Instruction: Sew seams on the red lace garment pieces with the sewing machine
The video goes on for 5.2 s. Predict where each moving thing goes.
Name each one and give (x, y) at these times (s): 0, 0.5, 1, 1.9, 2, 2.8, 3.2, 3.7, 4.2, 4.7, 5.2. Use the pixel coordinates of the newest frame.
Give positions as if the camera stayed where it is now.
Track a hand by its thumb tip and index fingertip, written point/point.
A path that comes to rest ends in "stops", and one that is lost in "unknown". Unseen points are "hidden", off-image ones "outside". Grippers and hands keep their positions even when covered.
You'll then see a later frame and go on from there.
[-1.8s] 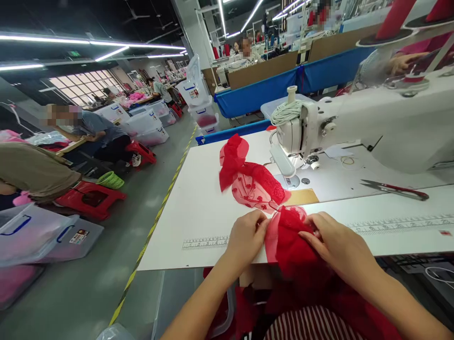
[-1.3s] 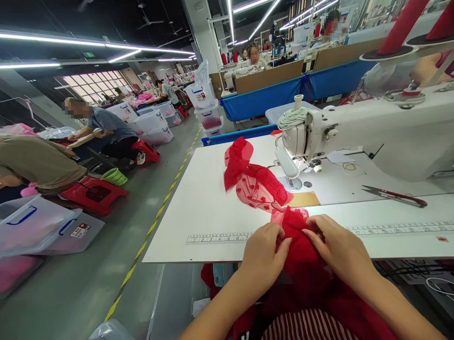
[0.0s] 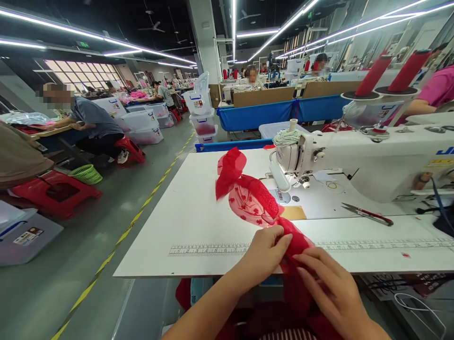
red lace garment: (278, 222) (272, 209) (274, 218) (266, 208) (267, 202) (271, 195) (272, 196) (270, 195) stops
left hand: (301, 236)/(283, 250) (273, 203)/(274, 201) (280, 233)/(280, 221) (266, 212)/(261, 195) (259, 196)/(254, 186) (308, 213)/(294, 217) (314, 204)/(292, 214) (312, 209)/(291, 214) (300, 206)/(283, 211) (300, 206)/(290, 206) (293, 211)/(289, 212)
right hand: (305, 266)/(294, 255) outside/(315, 339) unknown

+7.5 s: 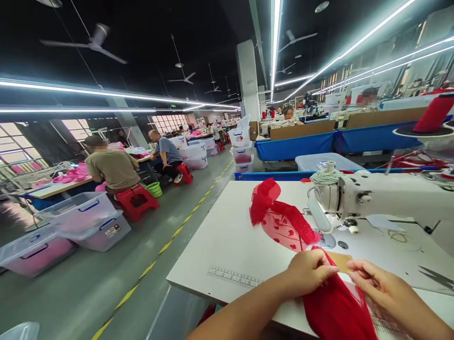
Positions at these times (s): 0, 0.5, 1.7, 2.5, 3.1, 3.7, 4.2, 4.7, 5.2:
red lace garment: (314, 246) (312, 248) (322, 249) (325, 251) (324, 251) (325, 249) stops
left hand: (338, 271)/(327, 274) (319, 261)/(314, 263) (318, 251)/(322, 247) (314, 238)/(313, 239) (323, 242)/(317, 241) (317, 237)/(323, 240) (328, 256)/(321, 245) (337, 263)/(328, 239) (333, 262)/(323, 244)
right hand: (347, 271)/(343, 274) (344, 263)/(349, 271) (338, 256)/(326, 254) (351, 262)/(326, 250) (349, 259)/(326, 248) (351, 256)/(327, 242) (352, 256)/(329, 243) (353, 257)/(326, 241) (352, 255)/(327, 240)

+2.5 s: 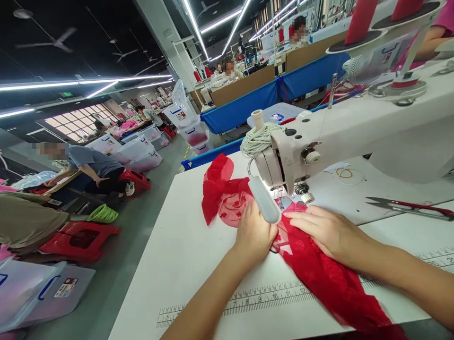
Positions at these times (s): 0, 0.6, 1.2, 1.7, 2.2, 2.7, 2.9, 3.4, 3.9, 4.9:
left hand: (272, 219)/(271, 220) (281, 221)/(276, 221) (274, 217)/(282, 216) (289, 237)/(281, 223) (299, 249)/(285, 214) (294, 246)/(282, 219) (291, 241)/(279, 222) (296, 237)/(289, 227) (271, 217)/(278, 222) (270, 222)/(281, 216)
right hand: (312, 230)/(286, 227) (310, 227)/(286, 224) (311, 222)/(286, 216) stops

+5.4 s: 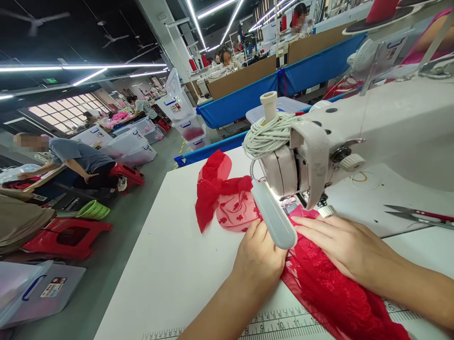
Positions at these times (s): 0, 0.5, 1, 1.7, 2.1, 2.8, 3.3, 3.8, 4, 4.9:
red lace garment: (299, 244) (300, 242) (300, 243) (294, 236) (294, 235) (293, 234) (294, 234) (296, 233) stops
left hand: (276, 235)/(288, 230) (276, 235)/(285, 229) (275, 235)/(285, 230) (277, 236)/(290, 225) (276, 235)/(289, 225) (274, 235)/(289, 223) (283, 247)/(291, 234) (310, 269)/(291, 255) (325, 291)/(301, 234) (325, 295)/(300, 232)
right hand: (324, 237)/(292, 227) (323, 234)/(294, 223) (322, 233)/(292, 221) (325, 232)/(293, 221) (323, 230)/(293, 221) (321, 228)/(293, 219) (312, 234)/(292, 222) (322, 242)/(308, 249) (321, 242)/(310, 249) (318, 240)/(313, 249)

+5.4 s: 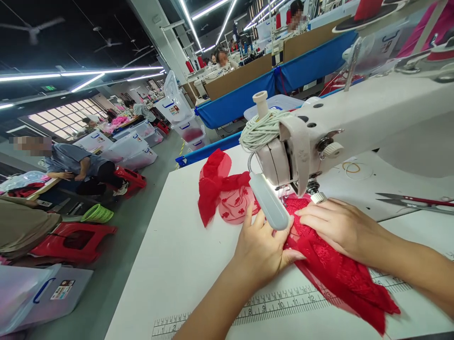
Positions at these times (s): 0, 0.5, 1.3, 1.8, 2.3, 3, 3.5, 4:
red lace garment: (295, 224) (296, 224) (295, 220) (295, 220) (296, 219) (292, 219) (283, 212) (292, 213)
left hand: (310, 260)/(292, 219) (313, 259)/(294, 229) (319, 269)/(296, 223) (317, 266)/(296, 222) (312, 258)/(293, 218) (309, 256)/(293, 218) (221, 190)/(214, 183) (357, 330)/(354, 324)
right hand: (314, 224)/(302, 230) (318, 225)/(296, 222) (319, 223)/(298, 223) (316, 222)/(298, 221) (308, 223)/(295, 217) (314, 221)/(292, 215) (322, 204)/(301, 208) (325, 197)/(307, 194)

